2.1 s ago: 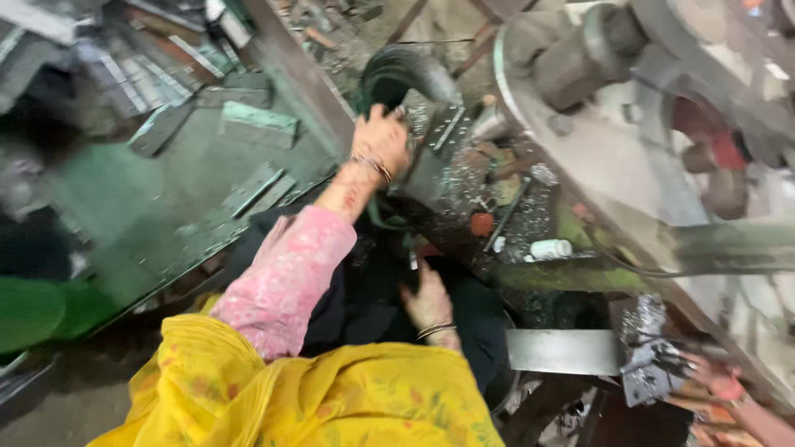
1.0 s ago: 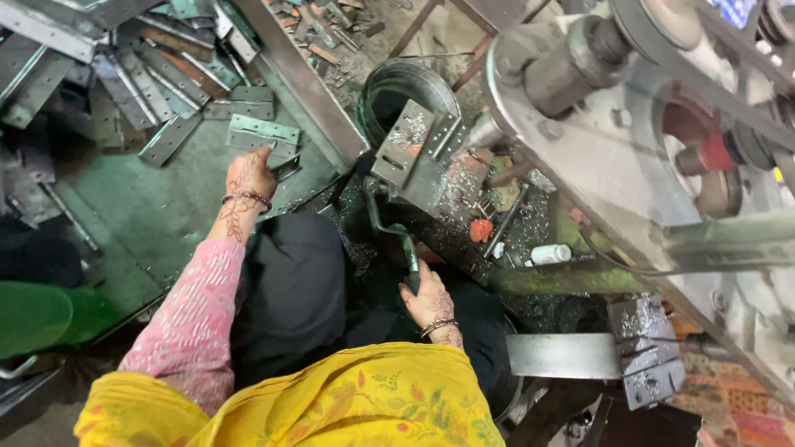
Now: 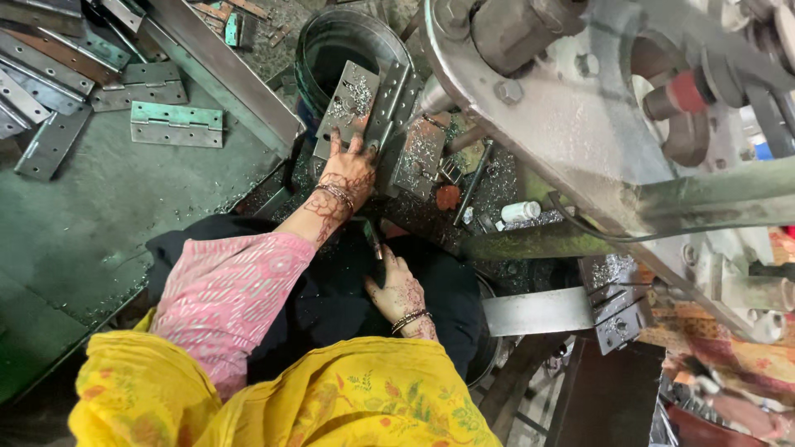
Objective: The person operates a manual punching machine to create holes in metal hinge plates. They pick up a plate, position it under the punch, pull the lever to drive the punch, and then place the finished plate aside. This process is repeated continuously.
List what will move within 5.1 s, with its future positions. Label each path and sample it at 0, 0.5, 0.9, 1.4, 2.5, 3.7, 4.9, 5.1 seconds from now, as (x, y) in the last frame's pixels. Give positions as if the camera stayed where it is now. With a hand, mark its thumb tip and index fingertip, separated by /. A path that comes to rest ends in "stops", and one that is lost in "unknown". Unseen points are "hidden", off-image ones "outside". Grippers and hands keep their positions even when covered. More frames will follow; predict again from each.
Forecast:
dark steel hinge: (386, 137) (383, 138) (385, 128) (383, 130) (392, 116) (383, 119) (416, 164) (388, 167)
bent metal lever handle: (376, 246) (362, 255) (369, 254) (373, 249) (362, 260) (372, 248) (377, 243) (377, 243)
left hand: (371, 186)/(374, 163) (368, 187)/(370, 173) (370, 173)/(368, 160) (373, 170)/(370, 155) (381, 160)/(381, 146) (369, 173)/(368, 161) (392, 150)/(393, 136) (363, 129)/(364, 119)
right hand: (367, 281)/(386, 244) (350, 288)/(371, 258) (359, 293)/(380, 256) (367, 286)/(383, 248) (348, 298)/(370, 266) (365, 284)/(383, 246) (444, 195)/(454, 185) (405, 211)/(408, 185)

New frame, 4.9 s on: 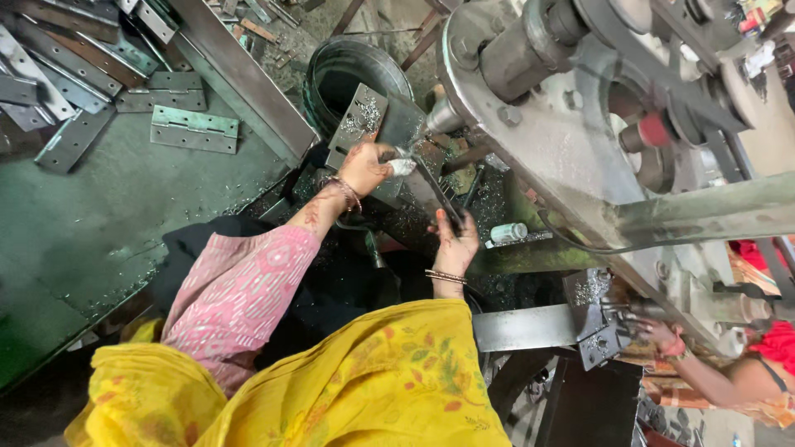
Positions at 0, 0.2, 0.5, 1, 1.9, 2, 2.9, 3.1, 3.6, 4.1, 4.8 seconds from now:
dark steel hinge: (416, 180) (390, 183) (384, 165) (391, 160) (392, 151) (394, 148) (398, 130) (399, 129) stops
greenish steel hinge: (194, 130) (194, 130) (194, 130) (194, 130) (194, 130) (194, 130) (194, 130) (194, 130) (194, 130) (194, 130) (203, 163)
bent metal lever handle: (375, 253) (375, 253) (375, 253) (361, 267) (362, 269) (368, 265) (368, 261) (360, 266) (362, 268) (369, 263) (373, 256)
left hand: (395, 166)/(395, 154) (368, 146)/(370, 137) (368, 213)/(370, 190) (370, 196)/(377, 183) (378, 188)/(377, 174) (377, 184)/(374, 176) (379, 174)/(380, 156) (377, 172)/(377, 159) (378, 173)/(379, 159) (346, 148)/(344, 138) (207, 166)/(212, 157)
right hand: (440, 211)/(450, 202) (402, 225)/(407, 200) (378, 223)/(383, 192) (346, 300)/(371, 269) (345, 303)/(370, 270) (355, 303)/(379, 268) (359, 300)/(377, 264) (344, 301)/(368, 268) (349, 305)/(371, 271) (360, 300)/(379, 266) (365, 288)/(381, 256)

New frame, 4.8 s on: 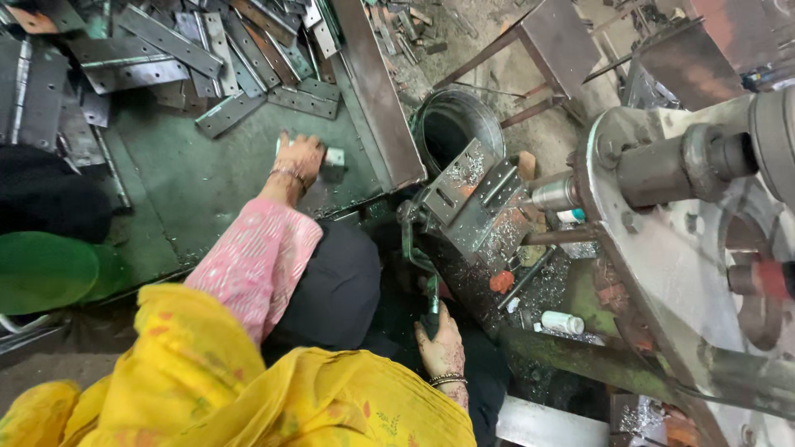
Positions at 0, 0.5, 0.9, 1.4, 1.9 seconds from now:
greenish steel hinge: (316, 156) (293, 205) (429, 170) (483, 224) (493, 219)
bent metal lever handle: (434, 296) (433, 295) (435, 296) (436, 298) (415, 305)
left hand: (313, 158)/(319, 152) (281, 203)/(285, 173) (405, 181)/(415, 155) (449, 257)/(460, 251) (466, 247)/(472, 247)
right hand: (417, 324)/(441, 299) (415, 326)/(441, 301) (416, 327)/(442, 302) (416, 330)/(443, 303) (391, 331)/(422, 309)

